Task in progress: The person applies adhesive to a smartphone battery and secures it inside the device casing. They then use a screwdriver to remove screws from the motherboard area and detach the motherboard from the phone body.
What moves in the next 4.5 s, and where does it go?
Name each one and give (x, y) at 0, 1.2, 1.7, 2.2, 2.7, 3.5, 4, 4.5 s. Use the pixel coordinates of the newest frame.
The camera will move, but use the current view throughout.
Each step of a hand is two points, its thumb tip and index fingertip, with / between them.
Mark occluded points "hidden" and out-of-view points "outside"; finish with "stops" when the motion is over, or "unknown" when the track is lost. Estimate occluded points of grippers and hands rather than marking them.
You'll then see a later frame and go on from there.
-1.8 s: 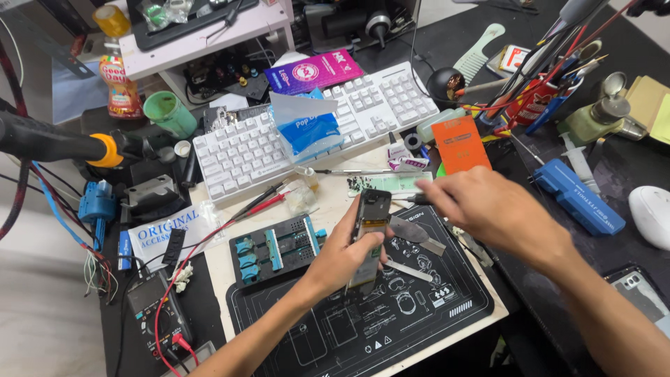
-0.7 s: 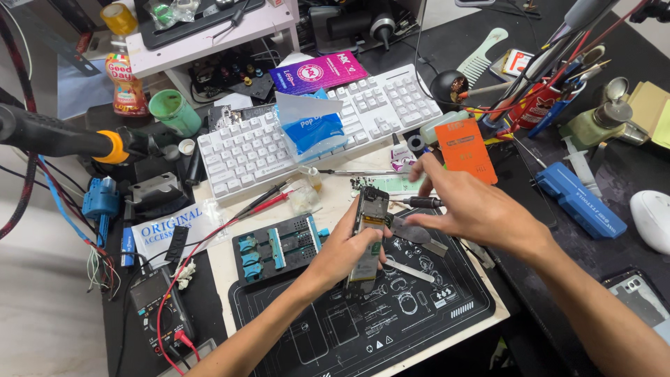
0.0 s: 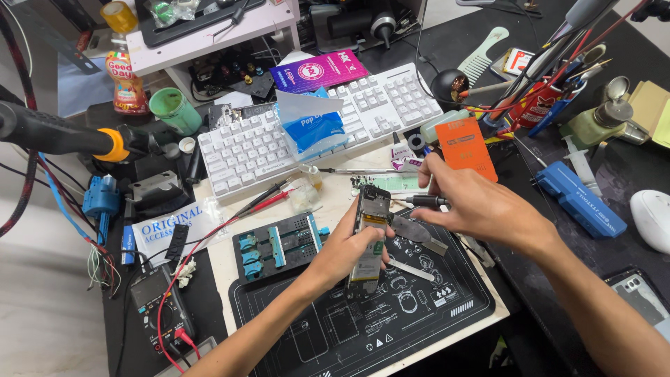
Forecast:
black precision screwdriver: (423, 200) (423, 200) (427, 200) (413, 173) (397, 172) (413, 178) (412, 204) (406, 210)
left hand: (378, 231)/(383, 197) (379, 232)/(386, 198) (378, 231)/(386, 201) (376, 224)/(381, 202) (376, 225)/(381, 203) (378, 227)/(384, 207) (379, 230)/(386, 212) (380, 228)/(387, 212)
right hand: (413, 212)/(425, 182) (416, 211)/(425, 181) (412, 202)/(421, 194) (420, 185)/(422, 173) (409, 185)/(414, 180) (400, 192)/(406, 176) (390, 217)/(379, 176) (390, 219)/(378, 181)

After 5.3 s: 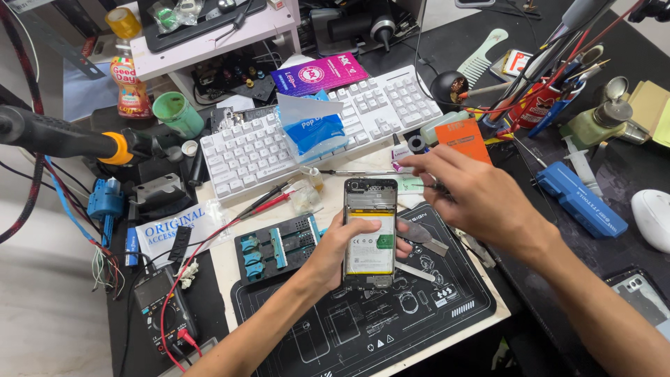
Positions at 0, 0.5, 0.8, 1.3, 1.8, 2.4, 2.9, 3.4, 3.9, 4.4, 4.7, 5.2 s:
opened smartphone body with battery: (370, 234) (377, 245) (380, 248) (378, 246) (380, 248) (381, 249) (369, 243) (369, 242) (369, 242) (373, 249) stops
black precision screwdriver: (438, 185) (463, 183) (460, 189) (451, 213) hidden hidden (423, 171) (418, 180) (413, 189) (410, 209) (409, 221) (406, 240)
black and silver motherboard cover plate: (371, 195) (379, 207) (382, 210) (378, 205) (382, 209) (383, 209) (367, 202) (366, 202) (367, 202) (373, 209) stops
left hand: (377, 222)/(394, 212) (384, 241)/(407, 225) (387, 242)/(409, 227) (386, 235)/(403, 219) (390, 238)/(396, 225) (387, 238)/(392, 223) (377, 228)/(385, 220) (375, 227)/(384, 220) (375, 227)/(384, 218) (380, 234)/(392, 228) stops
right hand: (423, 190)/(404, 163) (432, 186)/(428, 158) (427, 194)/(423, 165) (420, 218)/(401, 174) (404, 230)/(387, 186) (400, 231)/(387, 187) (411, 164)/(406, 154) (406, 155)/(378, 124) (387, 190)/(371, 160) (394, 231)/(379, 193) (397, 229)/(381, 192) (401, 241)/(384, 190)

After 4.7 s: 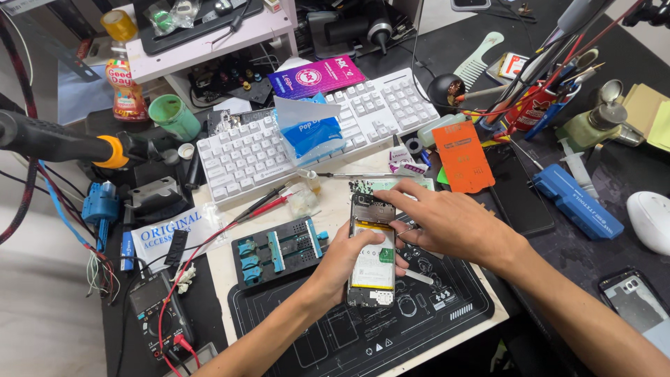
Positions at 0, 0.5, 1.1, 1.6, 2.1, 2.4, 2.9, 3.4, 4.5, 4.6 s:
black precision screwdriver: (406, 221) (404, 240) (405, 240) (411, 240) (428, 215) (439, 200) (455, 176) (451, 203) (439, 224) (433, 224)
black and silver motherboard cover plate: (373, 209) (375, 210) (376, 211) (379, 208) (462, 159) stops
right hand: (395, 229)/(379, 193) (399, 241)/(382, 191) (399, 239)/(385, 193) (409, 238)/(389, 188) (471, 181)/(471, 150) (472, 182)/(479, 160) (435, 178)/(437, 165) (414, 207)/(414, 195) (401, 224)/(394, 211) (397, 228)/(390, 213)

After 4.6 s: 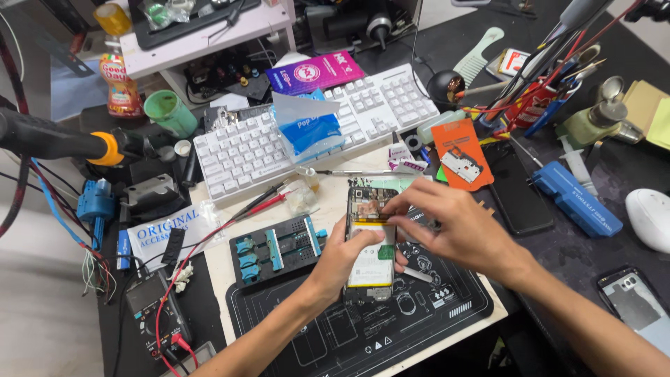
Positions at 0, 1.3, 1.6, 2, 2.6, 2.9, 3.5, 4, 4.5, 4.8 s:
black precision screwdriver: (433, 222) (420, 219) (419, 219) (417, 227) (419, 221) (420, 218) (449, 202) (439, 207) (437, 204) (434, 203)
left hand: (380, 233)/(391, 221) (384, 238)/(390, 227) (385, 240)/(394, 227) (381, 235)/(389, 223) (382, 235)/(388, 221) (385, 241)/(391, 224) (385, 241)/(394, 222) (389, 240)/(395, 223) (387, 236)/(391, 213) (389, 238)/(388, 206)
right hand: (397, 226)/(389, 211) (384, 231)/(388, 217) (383, 232)/(388, 219) (383, 231)/(384, 217) (380, 232)/(383, 224) (383, 229)/(387, 221) (407, 204)/(408, 192) (401, 208)/(397, 200) (396, 209)/(386, 200) (390, 211)/(389, 205)

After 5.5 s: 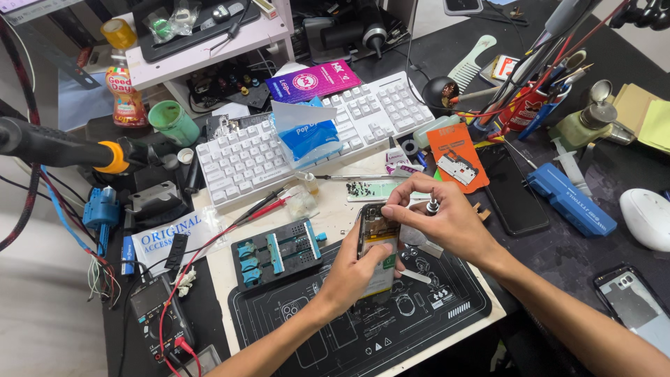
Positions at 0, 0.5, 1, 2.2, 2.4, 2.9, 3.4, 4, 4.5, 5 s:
opened smartphone body with battery: (377, 254) (375, 253) (374, 253) (366, 244) (366, 244) (358, 240) (365, 245) (385, 261) (404, 261) (404, 272)
black precision screwdriver: (431, 207) (430, 205) (429, 202) (436, 204) (437, 203) (445, 199) (466, 176) (485, 168) (475, 174) (464, 183)
phone motherboard: (379, 222) (378, 221) (378, 219) (379, 196) (380, 197) (399, 184) (422, 157) (433, 150) (421, 158) (408, 174)
left hand: (389, 245)/(394, 224) (386, 242)/(391, 222) (386, 242)/(391, 224) (373, 232)/(377, 223) (373, 233)/(378, 223) (365, 226)/(379, 213) (372, 232)/(378, 221) (395, 256)/(386, 223) (401, 259)/(385, 220) (394, 257)/(385, 223)
right hand: (389, 214)/(389, 211) (388, 213)/(390, 212) (387, 212)/(389, 210) (392, 209)/(389, 183) (392, 208)/(387, 190) (402, 197)/(409, 186) (423, 170)/(434, 160) (436, 165)/(447, 150) (429, 172)/(434, 160) (418, 185)/(420, 167)

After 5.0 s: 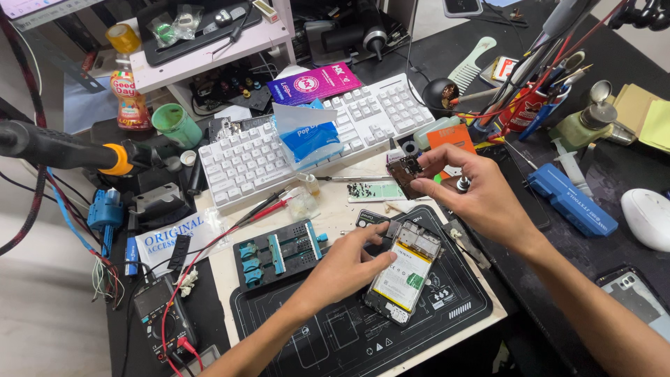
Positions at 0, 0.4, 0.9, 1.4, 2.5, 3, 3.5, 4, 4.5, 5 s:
black precision screwdriver: (463, 183) (441, 198) (439, 201) (428, 218) (422, 219) (422, 219) hidden hidden hidden (430, 207)
phone motherboard: (407, 175) (384, 203) (365, 214) (373, 225) (377, 240) (378, 238) (376, 236) (378, 244) (376, 248) (378, 227)
left hand: (394, 257)/(384, 224) (376, 219)/(378, 198) (361, 208)/(372, 209) (370, 217)/(380, 215) (380, 232)/(386, 231) (379, 231)/(387, 232) (375, 221)/(385, 230) (376, 234)/(382, 246) (378, 239)/(384, 247) (375, 224)/(381, 228)
right hand: (417, 186)/(419, 168) (398, 207)/(395, 199) (397, 202)/(395, 193) (393, 218)/(387, 206) (390, 231)/(394, 219) (390, 231)/(396, 217) (387, 235)/(387, 220) (393, 247)/(395, 229) (396, 249)/(394, 233) (390, 218)/(386, 207)

